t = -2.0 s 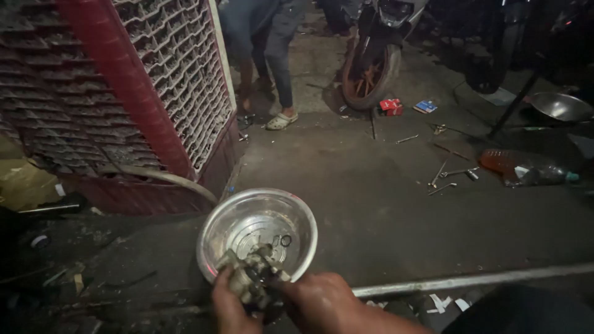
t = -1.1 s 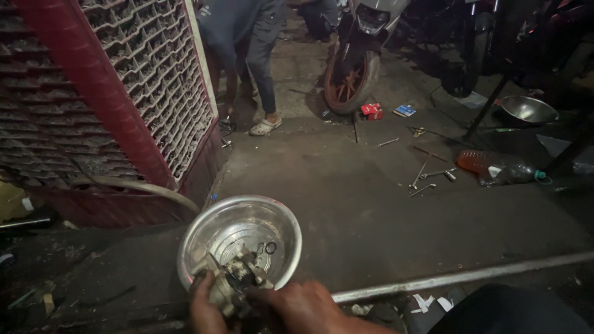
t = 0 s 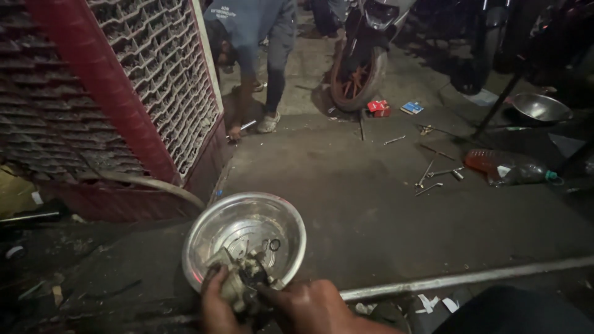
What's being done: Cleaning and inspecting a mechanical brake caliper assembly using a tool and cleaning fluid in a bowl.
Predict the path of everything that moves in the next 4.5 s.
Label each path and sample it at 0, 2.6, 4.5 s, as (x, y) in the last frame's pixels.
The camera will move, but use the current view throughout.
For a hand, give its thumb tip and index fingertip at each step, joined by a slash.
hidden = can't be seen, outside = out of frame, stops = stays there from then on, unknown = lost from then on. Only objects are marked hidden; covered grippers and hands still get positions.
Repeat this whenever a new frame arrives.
metal brake caliper: (239, 279) hidden (212, 268)
right hand: (287, 310)/(262, 285) (394, 211)/(391, 202) (488, 218)/(466, 187)

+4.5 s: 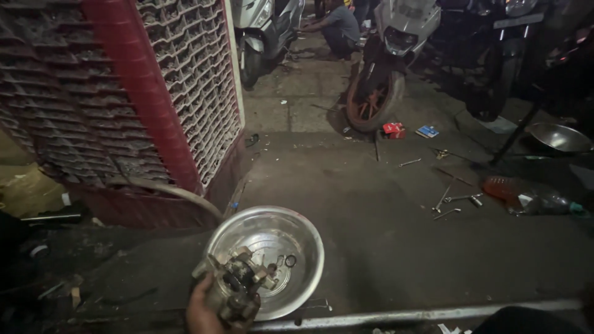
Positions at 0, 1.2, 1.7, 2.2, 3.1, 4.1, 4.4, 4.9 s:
metal brake caliper: (233, 287) (241, 275) (252, 276) (259, 287) (219, 280) (231, 285) (243, 288) (243, 289)
thin metal pick tool: hidden hidden hidden hidden (232, 300) (245, 297) hidden hidden
left hand: (207, 276)/(225, 270) (218, 268)/(220, 254) (225, 270)/(232, 260) (229, 279)/(236, 267) (198, 275)/(199, 259) (209, 273)/(195, 252) (236, 301)/(212, 273) (195, 297)/(197, 243)
right hand: (522, 255)/(499, 223) (268, 304)/(254, 286) (281, 313)/(258, 283) (282, 315)/(258, 290) (255, 329)/(241, 299) (264, 313)/(257, 295) (273, 305)/(268, 296) (283, 290)/(272, 279)

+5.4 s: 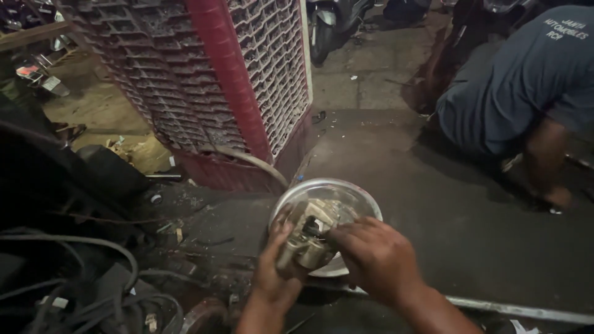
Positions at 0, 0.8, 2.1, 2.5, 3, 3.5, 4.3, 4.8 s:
metal brake caliper: (307, 238) (310, 225) (312, 231) (314, 236) (312, 232) (314, 229) (321, 237) (327, 241)
thin metal pick tool: hidden (325, 228) (331, 231) (328, 234) (331, 234) (325, 233) (334, 237) (341, 241)
left hand: (283, 224)/(292, 207) (304, 231)/(290, 191) (285, 222)/(312, 213) (289, 225)/(322, 221) (299, 231)/(295, 201) (303, 224)/(298, 198) (304, 227)/(326, 222) (302, 231)/(333, 226)
right hand: (342, 245)/(330, 231) (351, 256)/(330, 231) (359, 256)/(343, 227) (357, 257)/(342, 239) (349, 257)/(338, 240) (356, 260)/(334, 235) (360, 249)/(342, 234) (370, 251)/(347, 236)

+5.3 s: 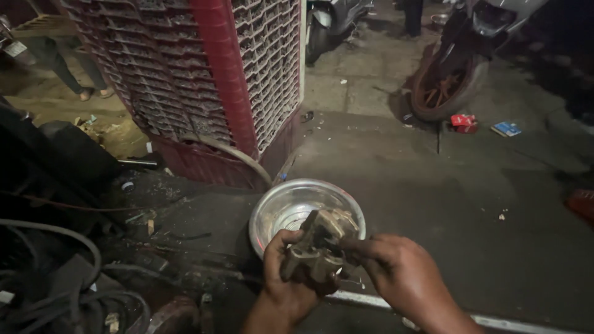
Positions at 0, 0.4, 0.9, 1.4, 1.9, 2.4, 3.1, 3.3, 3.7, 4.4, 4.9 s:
thin metal pick tool: (338, 249) (341, 251) (357, 258) (381, 260) (376, 262) (383, 258) (373, 269) (367, 266) (370, 260) stops
left hand: (296, 232)/(328, 230) (298, 231)/(330, 233) (297, 227)/(326, 229) (309, 238)/(318, 215) (318, 247)/(317, 215) (318, 252)/(322, 216) (313, 237)/(318, 218) (314, 240)/(315, 218) (310, 235)/(320, 217) (308, 231)/(329, 219) (310, 231)/(335, 223)
right hand: (360, 260)/(343, 241) (352, 266)/(337, 251) (354, 266)/(342, 262) (369, 264)/(362, 248) (365, 268)/(360, 263) (370, 266)/(362, 262) (361, 273)/(357, 270) (358, 269)/(357, 273) (362, 265)/(356, 259) (363, 263)/(355, 256) (365, 261)/(363, 260)

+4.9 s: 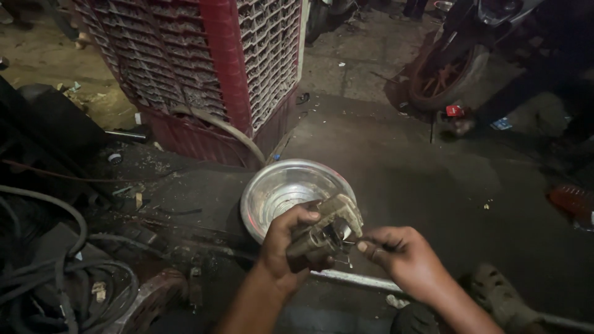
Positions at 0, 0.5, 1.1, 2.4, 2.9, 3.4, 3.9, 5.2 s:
metal brake caliper: (324, 232) (325, 232) (325, 218) (294, 267) (241, 288) (223, 309) (248, 266) (258, 283)
thin metal pick tool: (366, 244) (370, 244) (372, 240) hidden hidden hidden (284, 285) hidden
left hand: (311, 213)/(335, 207) (307, 210)/(335, 208) (311, 210)/(315, 187) (279, 239)/(292, 241) (212, 262)/(234, 257) (195, 281)/(217, 274) (215, 242)/(239, 248) (208, 268)/(240, 260)
right hand: (361, 247)/(358, 246) (364, 246)/(355, 239) (362, 246)/(359, 246) (335, 277)/(331, 286) (290, 285)/(295, 298) (278, 313)/(272, 304) (298, 284)/(289, 268) (378, 293)/(358, 271)

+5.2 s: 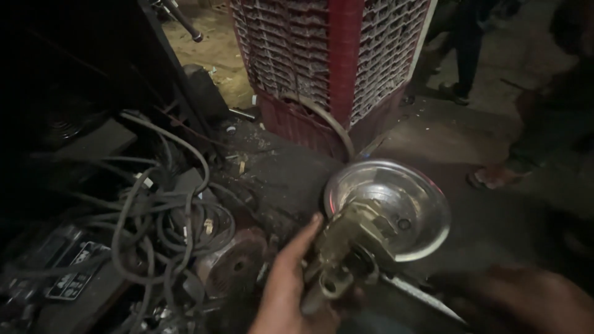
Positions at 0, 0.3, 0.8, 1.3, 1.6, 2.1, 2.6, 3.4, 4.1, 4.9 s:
metal brake caliper: (351, 250) (381, 256) (368, 211) (374, 194) (371, 208) (349, 207) (364, 211) (360, 214) (369, 213) (374, 227)
thin metal pick tool: hidden hidden (449, 239) (451, 207) (427, 218) (423, 218) (420, 217) (407, 223) hidden hidden
left hand: (312, 224)/(338, 227) (343, 255)/(354, 232) (361, 210)/(371, 194) (356, 170)/(366, 165) (358, 185)/(361, 177) (331, 181)/(345, 178) (346, 181)/(360, 185) (342, 186)/(355, 190) (346, 183)/(363, 189) (358, 190)/(371, 190)
right hand: (467, 308)/(446, 279) (479, 302)/(465, 286) (431, 240)/(416, 224) (422, 213)/(414, 202) (411, 222)/(399, 220) (404, 220)/(390, 210) (402, 220)/(390, 216) (394, 230)/(386, 229) (406, 233)/(402, 240) (408, 247)/(406, 253)

